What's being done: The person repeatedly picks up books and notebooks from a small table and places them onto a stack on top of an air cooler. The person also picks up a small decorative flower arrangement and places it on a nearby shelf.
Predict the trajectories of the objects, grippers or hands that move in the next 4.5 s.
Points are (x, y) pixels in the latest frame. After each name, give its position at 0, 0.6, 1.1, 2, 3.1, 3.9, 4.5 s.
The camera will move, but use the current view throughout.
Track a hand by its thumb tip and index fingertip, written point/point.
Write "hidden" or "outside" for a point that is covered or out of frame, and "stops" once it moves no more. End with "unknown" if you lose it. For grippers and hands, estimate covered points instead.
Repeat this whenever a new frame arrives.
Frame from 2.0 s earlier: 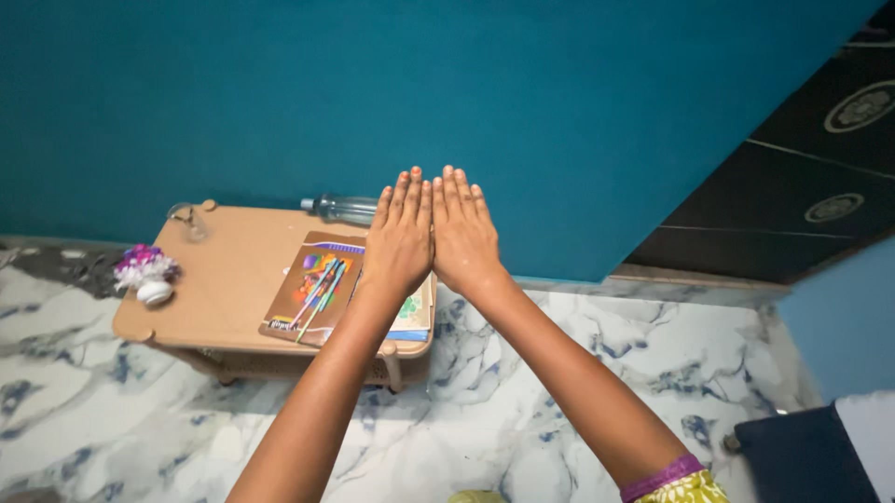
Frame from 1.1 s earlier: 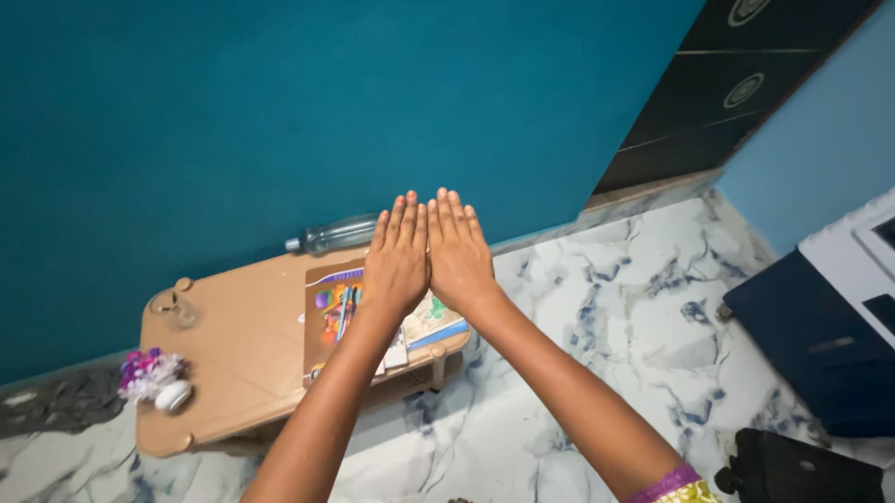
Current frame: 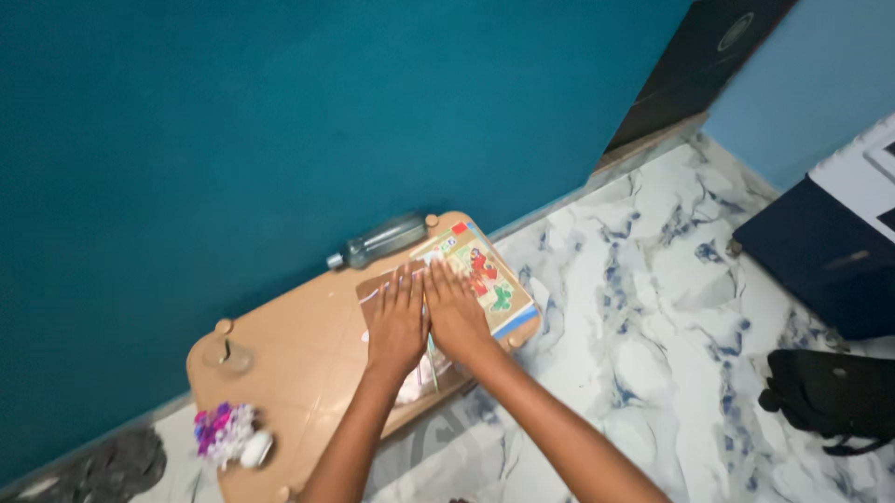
brown notebook with clown cover: (392, 328) (392, 328) (392, 328) (421, 314) (512, 187) outside outside
bunch of pastel pens: (432, 369) (432, 369) (376, 333) (357, 338) (357, 338) (357, 338) hidden
left hand: (428, 309)/(418, 272) (413, 364)/(398, 345) (387, 373)/(374, 358) (405, 361)/(396, 351) (460, 252)/(442, 209) (711, 287)/(685, 236) (764, 242)/(744, 195)
right hand: (432, 306)/(427, 269) (450, 342)/(448, 317) (398, 367)/(388, 340) (436, 390)/(421, 351) (526, 259)/(515, 224) (811, 307)/(814, 270) (861, 264)/(868, 226)

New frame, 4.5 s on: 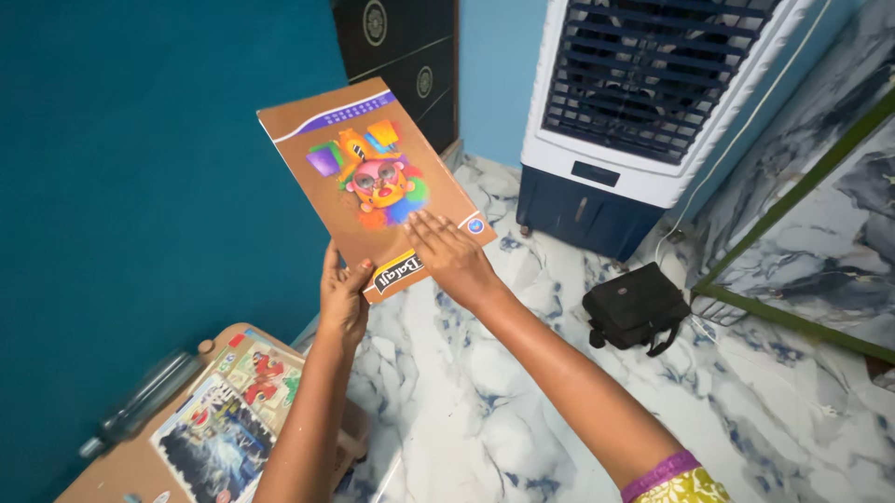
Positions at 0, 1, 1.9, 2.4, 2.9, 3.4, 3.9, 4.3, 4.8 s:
brown notebook with clown cover: (375, 186) (525, 93) (543, 26) outside outside outside outside outside outside
left hand: (369, 261)/(347, 229) (500, 180)/(467, 155) (516, 115)/(487, 95) (541, 84)/(514, 66) (542, 54)/(517, 38) outside outside outside outside
right hand: (428, 250)/(409, 222) (556, 156)/(541, 131) (566, 94)/(554, 69) (584, 61)/(574, 41) (583, 30)/(575, 10) outside outside outside outside

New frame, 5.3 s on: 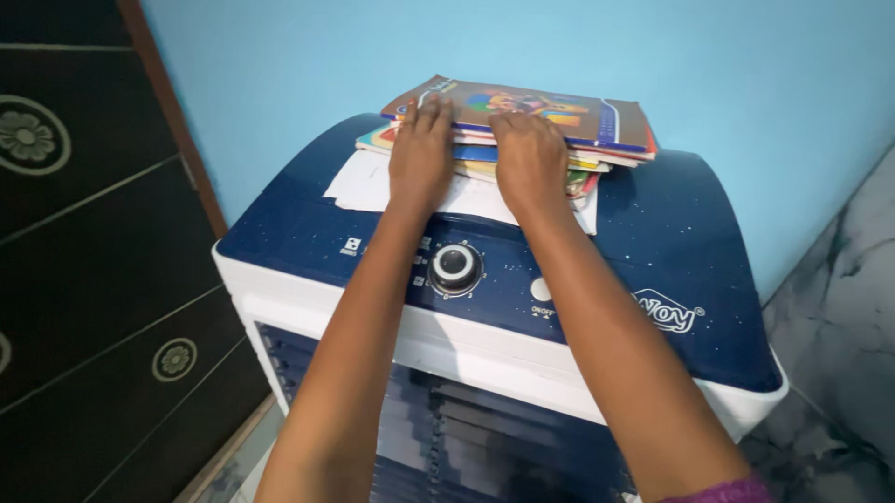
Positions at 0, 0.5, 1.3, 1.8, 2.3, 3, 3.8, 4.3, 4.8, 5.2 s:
left hand: (446, 132)/(444, 101) (425, 155)/(413, 110) (302, 304)/(289, 257) (182, 407)/(162, 355) outside/(25, 470) outside outside outside unknown
right hand: (502, 134)/(493, 120) (437, 161)/(435, 112) (327, 311)/(305, 258) (216, 409)/(183, 355) outside/(47, 468) outside outside outside unknown

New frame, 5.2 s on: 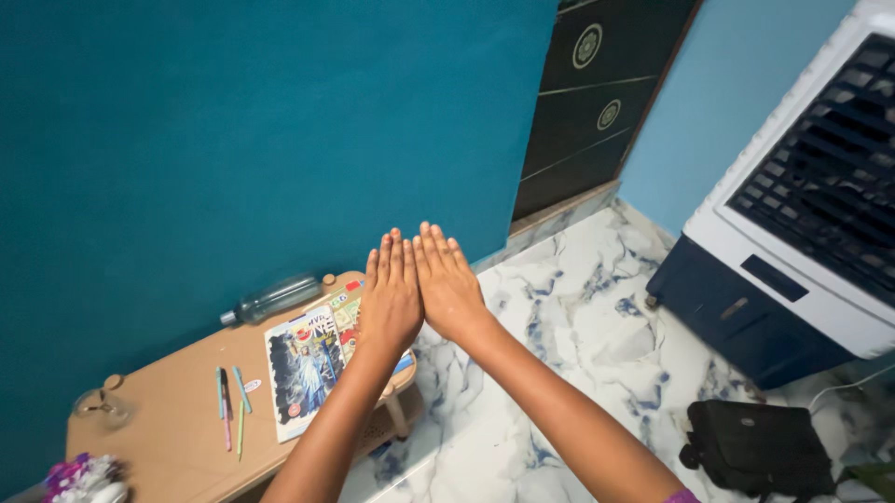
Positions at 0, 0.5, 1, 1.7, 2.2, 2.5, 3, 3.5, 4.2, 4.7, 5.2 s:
white notebook with Statue of Liberty cover: (308, 372) (308, 372) (308, 372) (308, 372) (308, 372) (308, 372) (312, 382) (298, 384) (201, 287) (222, 305) (327, 314)
dark blue pen: (331, 363) (331, 363) (331, 363) (331, 363) (331, 363) (308, 388) (252, 403) stops
left hand: (410, 279)/(404, 238) (348, 306)/(343, 267) (288, 331)/(286, 292) (293, 390)/(288, 359) (319, 430)/(306, 414) (309, 435)/(308, 429) (301, 433)/(326, 435) (299, 404)/(322, 407) (277, 321)/(278, 304) (292, 310)/(297, 300) (363, 312)/(369, 295)
right hand: (424, 277)/(417, 236) (357, 306)/(354, 264) (296, 333)/(295, 288) (295, 389)/(295, 352) (343, 400)/(345, 376) (325, 401)/(324, 376) (304, 434)/(334, 390) (322, 431)/(330, 402) (293, 345)/(278, 306) (292, 347)/(278, 301) (387, 345)/(373, 305)

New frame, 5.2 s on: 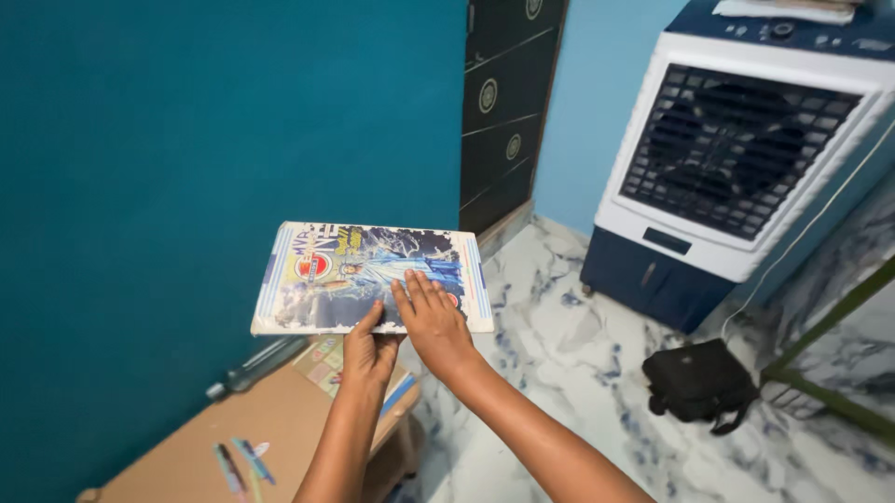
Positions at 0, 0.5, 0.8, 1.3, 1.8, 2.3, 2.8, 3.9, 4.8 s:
white notebook with Statue of Liberty cover: (375, 277) (480, 258) (492, 248) (526, 219) (624, 200) (647, 169) (630, 131) (616, 89) outside
left hand: (378, 300)/(377, 288) (451, 288)/(449, 276) (465, 275)/(465, 266) (500, 252)/(497, 242) (587, 231)/(573, 219) (609, 205)/(594, 195) (604, 168)/(590, 161) (598, 118)/(584, 115) (666, 22)/(659, 15)
right hand: (415, 311)/(398, 277) (497, 296)/(481, 264) (506, 283)/(493, 250) (543, 253)/(532, 223) (629, 229)/(620, 201) (650, 204)/(643, 178) (640, 166)/(632, 142) (634, 107)/(629, 86) (705, 11)/outside

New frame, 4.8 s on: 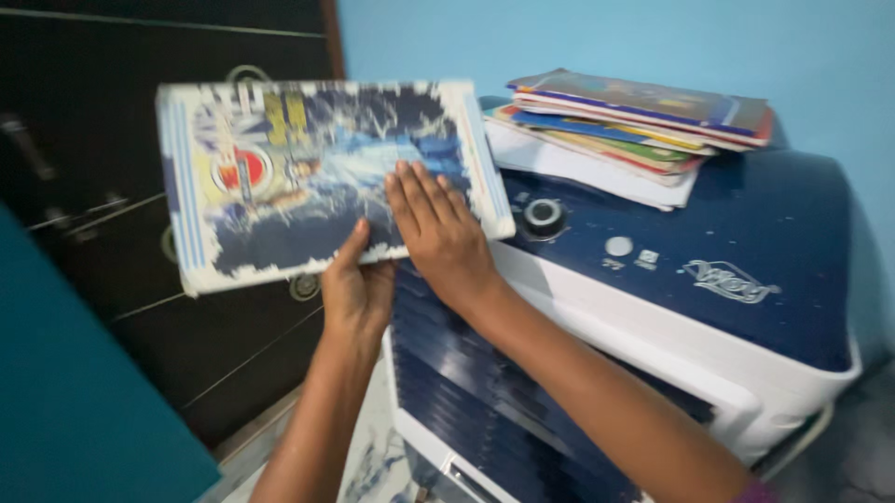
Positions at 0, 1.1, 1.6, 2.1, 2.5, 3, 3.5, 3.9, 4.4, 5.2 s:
white notebook with Statue of Liberty cover: (333, 179) (667, 86) (659, 94) (659, 94) (659, 94) hidden hidden hidden hidden hidden
left hand: (364, 224)/(362, 207) (642, 133)/(649, 74) (621, 143)/(618, 85) (586, 150)/(588, 94) (464, 216)/(467, 161) (339, 316)/(335, 262) (301, 401)/(292, 346) (236, 481)/(223, 420) outside outside
right hand: (412, 218)/(394, 174) (668, 110)/(661, 96) (651, 128)/(664, 75) (601, 148)/(607, 91) (486, 216)/(481, 158) (358, 318)/(348, 263) (317, 398)/(306, 343) (254, 478)/(238, 419) outside outside

